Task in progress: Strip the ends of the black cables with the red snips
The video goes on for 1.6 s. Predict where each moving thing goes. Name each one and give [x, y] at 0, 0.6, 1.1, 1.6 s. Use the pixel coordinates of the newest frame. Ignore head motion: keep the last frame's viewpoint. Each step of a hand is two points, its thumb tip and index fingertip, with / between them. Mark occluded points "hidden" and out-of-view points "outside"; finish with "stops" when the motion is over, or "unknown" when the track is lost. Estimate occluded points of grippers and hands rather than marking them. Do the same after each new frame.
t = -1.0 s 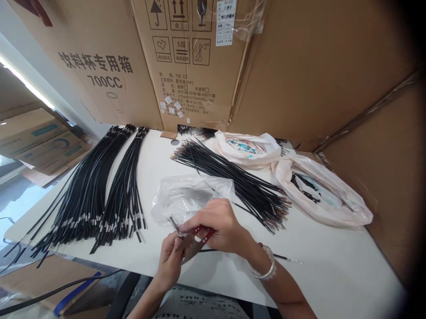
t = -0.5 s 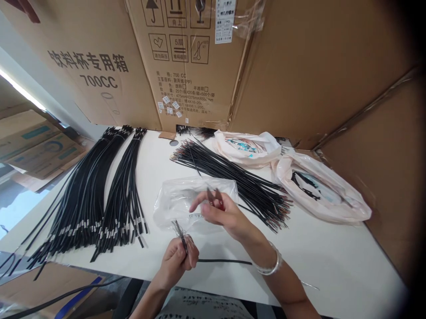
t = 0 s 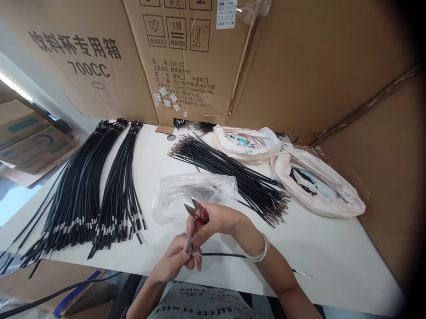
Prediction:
red snips: [198, 213] [201, 211] [241, 268] [240, 259]
black cable: [223, 254] [186, 231] [223, 229] [212, 244]
right hand: [193, 253]/[188, 243] [191, 239]/[194, 235] [227, 243]/[215, 215] [246, 236]/[233, 239]

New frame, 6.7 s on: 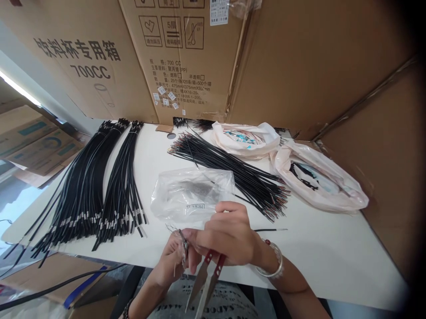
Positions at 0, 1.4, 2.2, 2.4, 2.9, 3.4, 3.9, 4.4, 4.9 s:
red snips: [208, 276] [215, 186] [200, 197] [201, 195] [196, 194] [196, 188] [197, 184] [197, 186] [200, 178]
black cable: [257, 230] [193, 262] [193, 305] [192, 303] [188, 293] [190, 289] stops
left hand: [182, 244]/[182, 268] [165, 212]/[177, 227] [184, 198]/[187, 208] [185, 201]/[186, 207] [183, 201]/[180, 206] [186, 197]/[182, 202] [189, 198]/[187, 200] [192, 199]/[191, 203] [189, 202]/[187, 205]
right hand: [195, 237]/[185, 234] [204, 189]/[205, 187] [192, 200]/[199, 200] [193, 198]/[199, 199] [188, 197]/[199, 199] [184, 192]/[198, 193] [192, 187]/[198, 187] [193, 192]/[198, 191] [195, 183]/[201, 182]

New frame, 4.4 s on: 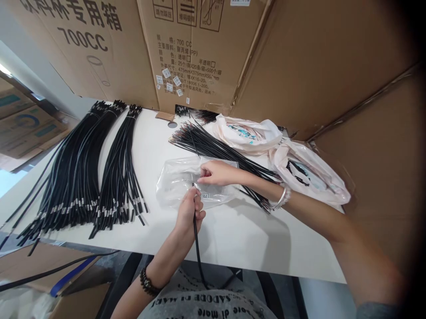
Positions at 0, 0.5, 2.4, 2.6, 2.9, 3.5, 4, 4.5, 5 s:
red snips: [203, 176] [207, 168] hidden hidden [211, 172] [205, 177] [204, 175] stops
black cable: [200, 270] [200, 270] [206, 253] [201, 253] [192, 254] [184, 257] [187, 243] stops
left hand: [198, 189]/[197, 193] [195, 192]/[195, 194] [198, 186]/[202, 185] [197, 187]/[200, 184] [191, 191]/[196, 193] [189, 195]/[185, 197] [188, 191]/[185, 192] [188, 189]/[184, 191] [188, 188]/[184, 190]
right hand: [198, 183]/[204, 181] [201, 173]/[208, 172] [168, 174]/[165, 171] unknown

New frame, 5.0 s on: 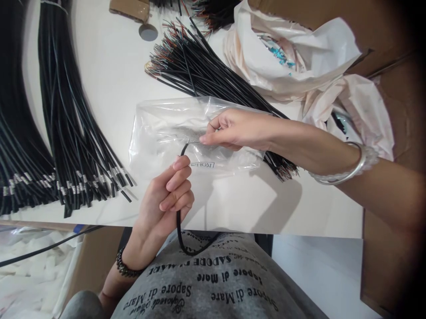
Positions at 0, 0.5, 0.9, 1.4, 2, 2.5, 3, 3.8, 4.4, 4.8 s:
red snips: [206, 138] [206, 135] [201, 145] [193, 152] [192, 152] [202, 148] [205, 145] [214, 142] [213, 141] [218, 139]
black cable: [185, 252] [185, 250] [181, 261] [182, 264] [183, 265] stops
left hand: [181, 160]/[174, 169] [181, 163]/[166, 169] [168, 163]/[150, 176] [165, 170]/[148, 183] [166, 169]/[151, 183] [178, 165]/[161, 175] [179, 162]/[164, 173] [185, 165]/[173, 172] [186, 168]/[178, 173] [187, 168]/[186, 173]
right hand: [193, 147]/[216, 142] [197, 137]/[215, 139] [187, 147]/[201, 148] [186, 153]/[200, 156] [182, 152]/[198, 157] [188, 150]/[209, 154] [192, 148]/[210, 152] [201, 145]/[214, 147] [199, 146]/[212, 147] [202, 146]/[217, 147]

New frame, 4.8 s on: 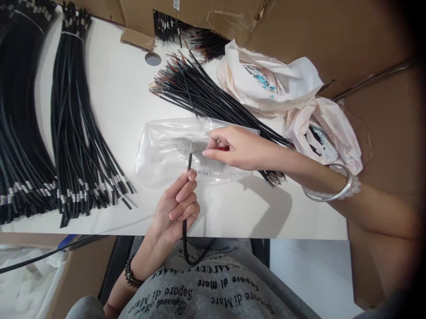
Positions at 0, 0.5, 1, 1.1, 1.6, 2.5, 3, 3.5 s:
red snips: [214, 148] [213, 148] [210, 150] [209, 150] [213, 151] [208, 155] [214, 154] [211, 156]
black cable: [188, 261] [182, 245] [183, 239] [182, 237] [168, 238] [182, 175] [128, 243] [111, 243]
left hand: [187, 174]/[188, 178] [189, 168]/[196, 171] [190, 167]/[198, 169] [190, 167]/[198, 169] [188, 172]/[197, 174] [187, 175]/[193, 181] [190, 175]/[192, 188] [186, 176]/[189, 178]

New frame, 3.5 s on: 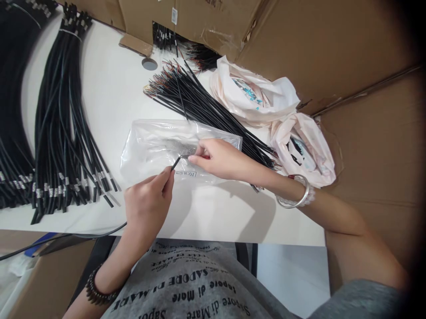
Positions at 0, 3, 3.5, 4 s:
red snips: [197, 157] [260, 148] [261, 146] [284, 179]
black cable: [87, 236] outside outside hidden
right hand: [190, 159]/[199, 163] [240, 160]/[230, 161] [245, 158]/[234, 160] unknown

